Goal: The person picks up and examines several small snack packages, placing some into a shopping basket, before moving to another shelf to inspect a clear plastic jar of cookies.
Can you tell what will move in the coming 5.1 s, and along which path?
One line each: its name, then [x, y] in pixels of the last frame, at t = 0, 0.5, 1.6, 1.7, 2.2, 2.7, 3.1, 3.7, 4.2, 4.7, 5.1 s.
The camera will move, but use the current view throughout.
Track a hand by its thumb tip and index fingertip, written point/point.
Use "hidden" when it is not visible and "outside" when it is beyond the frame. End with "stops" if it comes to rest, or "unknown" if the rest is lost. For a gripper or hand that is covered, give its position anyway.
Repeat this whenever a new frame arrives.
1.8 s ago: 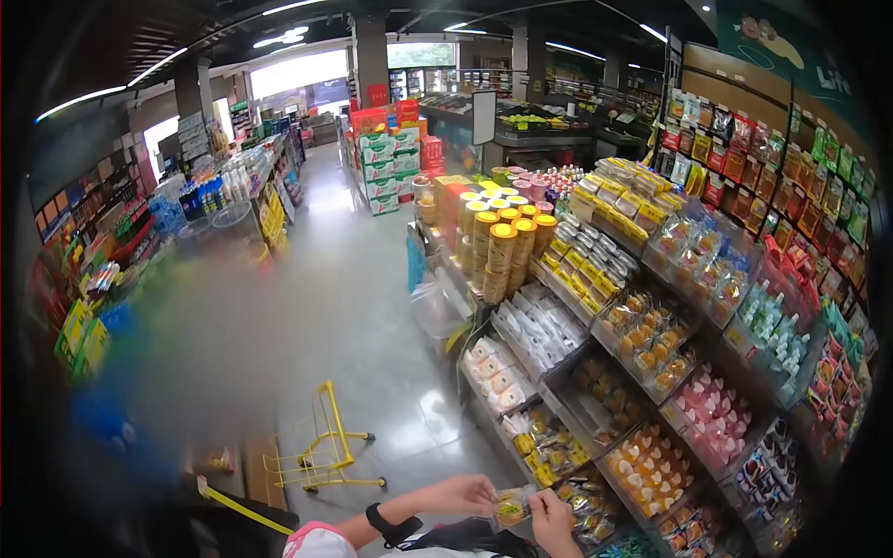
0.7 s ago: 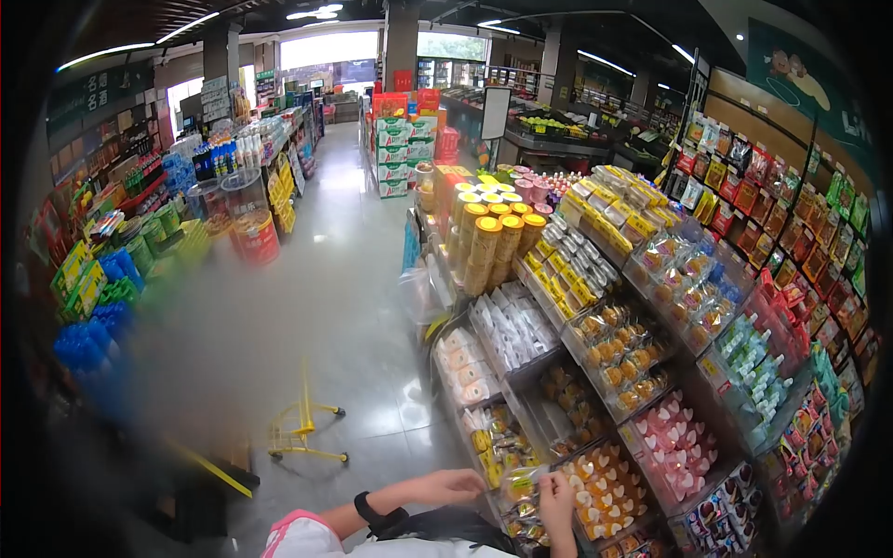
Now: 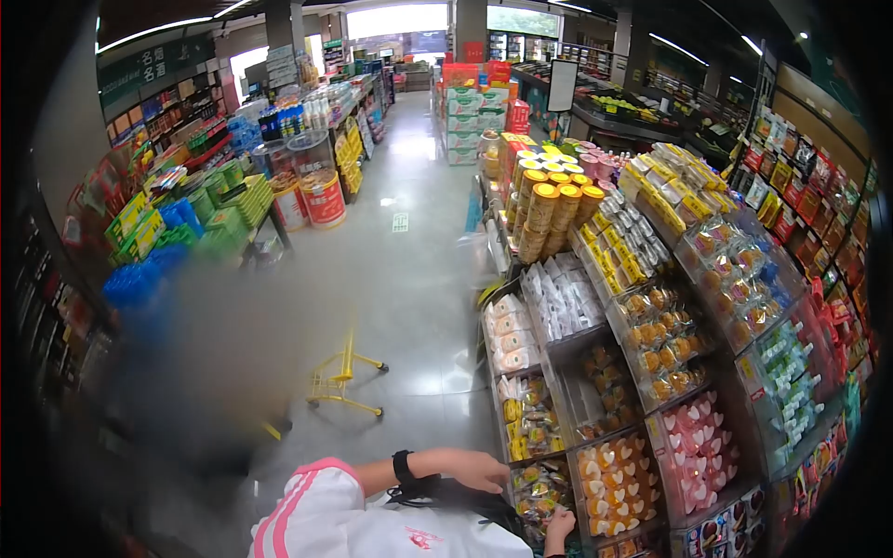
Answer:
small clear-wrapped pastry with yellow label: hidden hidden hidden hidden hidden hidden hidden hidden hidden [612, 406] [628, 451]
small clear-wrapped pastry with yellow label: hidden hidden hidden hidden hidden hidden hidden hidden hidden [600, 408] [614, 450]
left hand: [499, 492]/[505, 483] [513, 507]/[515, 495] [582, 412]/[583, 419] [582, 406]/[584, 412] [595, 413]/[595, 421] [590, 419]/[588, 430] [598, 414]/[590, 420] [595, 419]/[595, 416] [602, 409]/[597, 411] [603, 420]/[611, 391] [609, 461]/[632, 426]
right hand: [559, 508]/[557, 514] [541, 522]/[540, 522] [572, 445]/[568, 445] [581, 430]/[580, 430] [583, 425]/[600, 415] [584, 424]/[599, 416] [588, 420]/[599, 418] [587, 428]/[592, 427] [581, 406]/[586, 407] [604, 419]/[610, 400] [615, 471]/[632, 434]

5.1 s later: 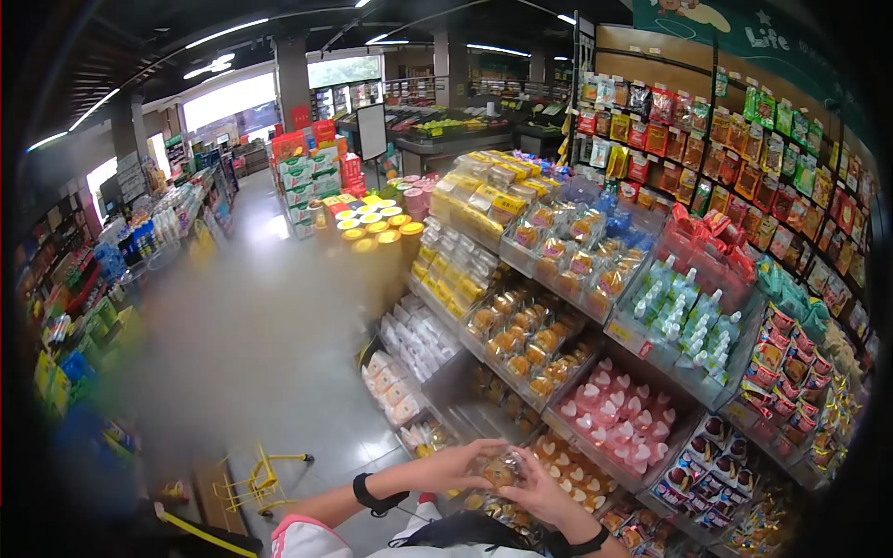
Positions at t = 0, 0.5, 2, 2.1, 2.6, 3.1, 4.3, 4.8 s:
small clear-wrapped pastry with yellow label: [508, 467] [523, 516] [553, 507] [555, 522] [505, 557] hidden hidden hidden
small clear-wrapped pastry with yellow label: [493, 472] [501, 522] [414, 473] [407, 467] [389, 461] [377, 461] [464, 511] [478, 522]
left hand: [490, 484]/[500, 444] [492, 535]/[500, 510] [406, 483]/[402, 467] [399, 474]/[394, 459] [383, 464]/[375, 454] [373, 465]/[361, 455] [456, 504]/[456, 503] [471, 510]/[468, 510]
right hand: [504, 490]/[509, 449] [508, 542]/[518, 498] [570, 508]/[560, 511] [573, 522]/[565, 523] outside [511, 549]/[505, 549] [466, 521]/[471, 506] [496, 522]/[485, 515]

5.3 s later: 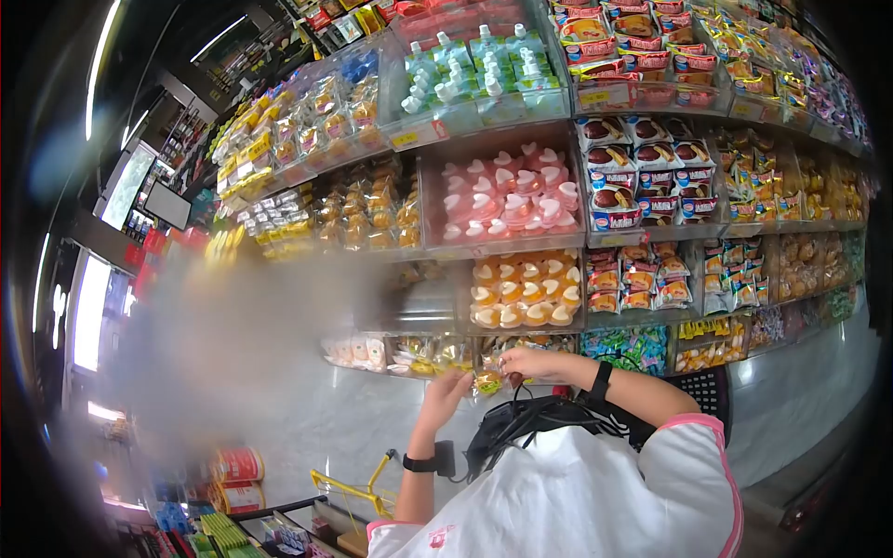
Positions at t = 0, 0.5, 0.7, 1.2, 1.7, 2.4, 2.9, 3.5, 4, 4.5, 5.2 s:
small clear-wrapped pastry with yellow label: hidden hidden hidden hidden hidden hidden hidden hidden hidden [375, 306] [415, 334]
left hand: [468, 378]/[469, 382] [490, 385]/[487, 393] [493, 382]/[488, 383] [488, 401]/[484, 396] [450, 375]/[451, 371] [411, 284]/[413, 277] [392, 284]/[380, 267] [399, 287]/[388, 278] [385, 292]/[386, 282] [378, 311]/[386, 304] [398, 336]/[404, 336]
right hand: [502, 371]/[494, 373] [513, 385]/[514, 386] [516, 382]/[514, 382] [539, 374]/[539, 377] [502, 353]/[504, 355] [432, 321]/[443, 315] [424, 299]/[432, 287] [376, 293]/[376, 284] [391, 304]/[390, 293] [374, 309]/[374, 304] [422, 319]/[431, 307]

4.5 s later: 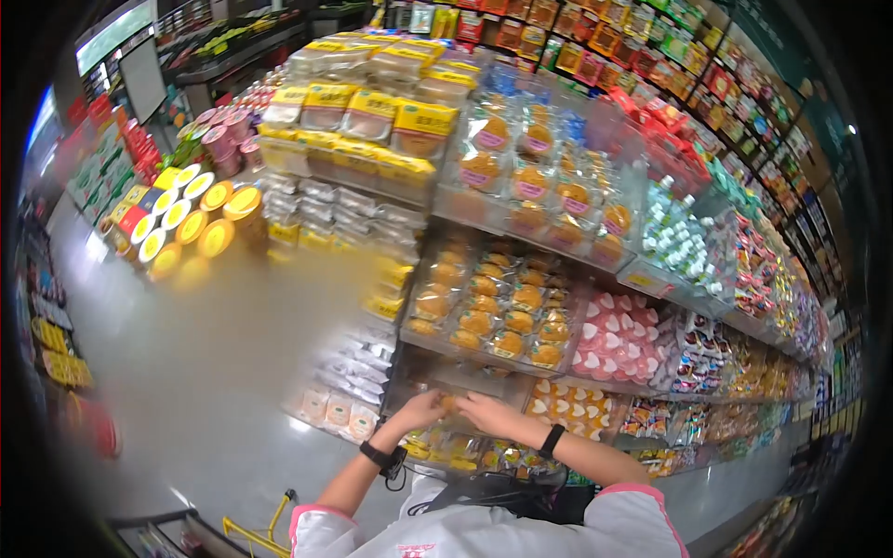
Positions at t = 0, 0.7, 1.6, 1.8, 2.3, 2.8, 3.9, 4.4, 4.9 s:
small clear-wrapped pastry with yellow label: [449, 405] [553, 465] [584, 510] [584, 494] hidden hidden hidden hidden hidden
left hand: [449, 410]/[446, 398] [532, 465]/[526, 462] [579, 509]/[572, 504] [575, 495]/[566, 498] [527, 489]/[517, 488] [475, 458]/[472, 455] [425, 378]/[413, 384] [430, 405]/[422, 386] [519, 431]/[519, 413]
right hand: [463, 415]/[460, 408] [572, 453]/[573, 440] [594, 509]/[594, 505] [593, 494]/[590, 493] [579, 499]/[576, 499] [545, 480]/[540, 478] [414, 401]/[414, 387] [433, 400]/[435, 402] [528, 429]/[521, 423]

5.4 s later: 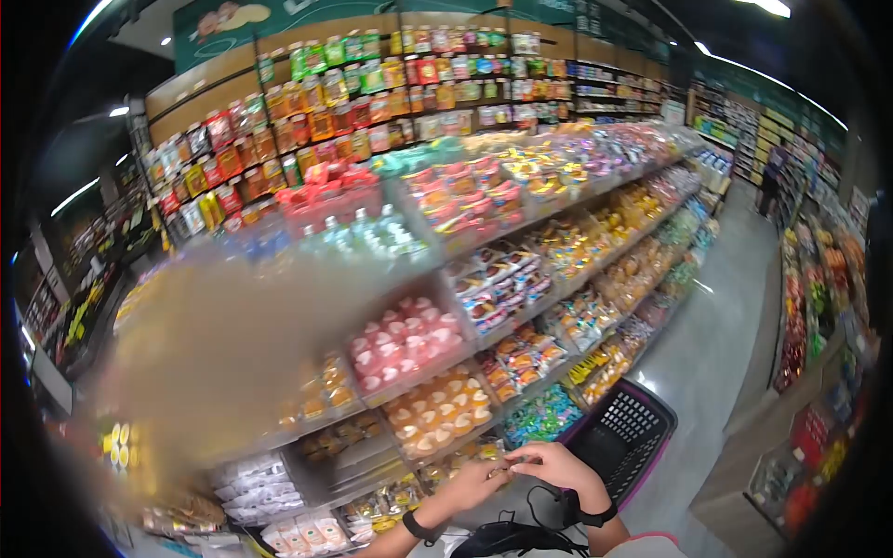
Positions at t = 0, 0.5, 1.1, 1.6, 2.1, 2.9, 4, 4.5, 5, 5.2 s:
small clear-wrapped pastry with yellow label: [504, 466] [606, 502] [626, 531] [639, 518] [623, 522] [545, 489] [491, 472] [484, 472] [484, 479] [484, 484]
left hand: [510, 473]/[510, 468] [610, 503]/[611, 495] [634, 531]/[627, 525] [626, 522]/[629, 508] [617, 520]/[617, 510] [533, 482]/[524, 494] [481, 482]/[467, 489] [471, 484]/[472, 475] [469, 492]/[474, 482] [466, 498]/[467, 490]
right hand: [516, 468]/[510, 456] [622, 501]/[619, 495] [639, 526]/[644, 520] [661, 508]/[660, 504] [636, 516]/[634, 517] [558, 486]/[549, 496] [496, 475]/[506, 479] [488, 479]/[496, 477] [494, 484]/[499, 481] [498, 483]/[499, 481]

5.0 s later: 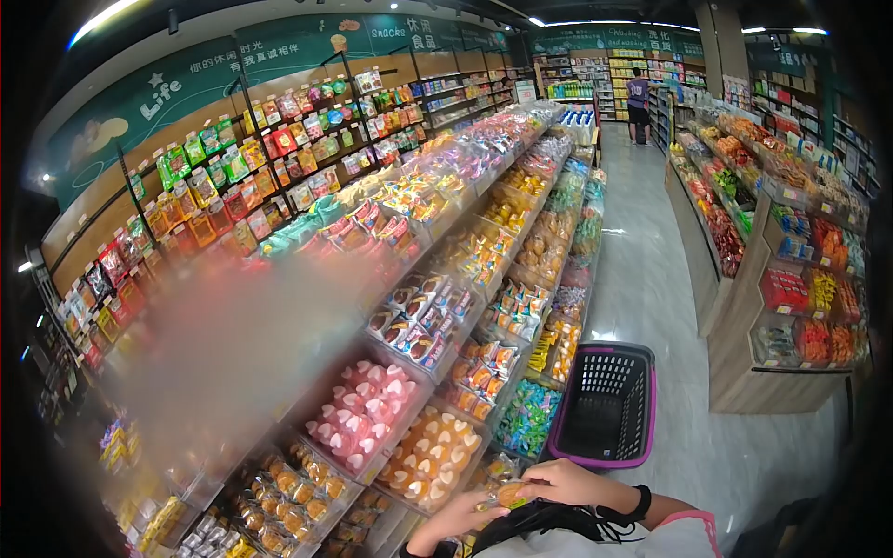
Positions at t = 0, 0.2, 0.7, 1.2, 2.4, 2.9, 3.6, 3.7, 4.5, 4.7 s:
small clear-wrapped pastry with yellow label: [511, 494] [514, 498] [516, 502] [522, 508] [478, 501] [492, 480] hidden hidden hidden hidden
left hand: [505, 512]/[504, 501] [506, 518]/[502, 511] [515, 519]/[511, 507] [524, 524]/[522, 507] [482, 490]/[478, 499] [490, 475]/[493, 477] [494, 469]/[490, 467] [497, 473]/[496, 476] [505, 557]/outside outside
right hand: [523, 493]/[525, 488] [526, 490]/[525, 488] [529, 503]/[539, 496] [537, 506]/[547, 501] [605, 469]/[611, 465] [630, 481]/[637, 479] [612, 477]/[622, 473] [610, 473]/[620, 467] [607, 452]/[611, 442] [603, 460]/[604, 449]

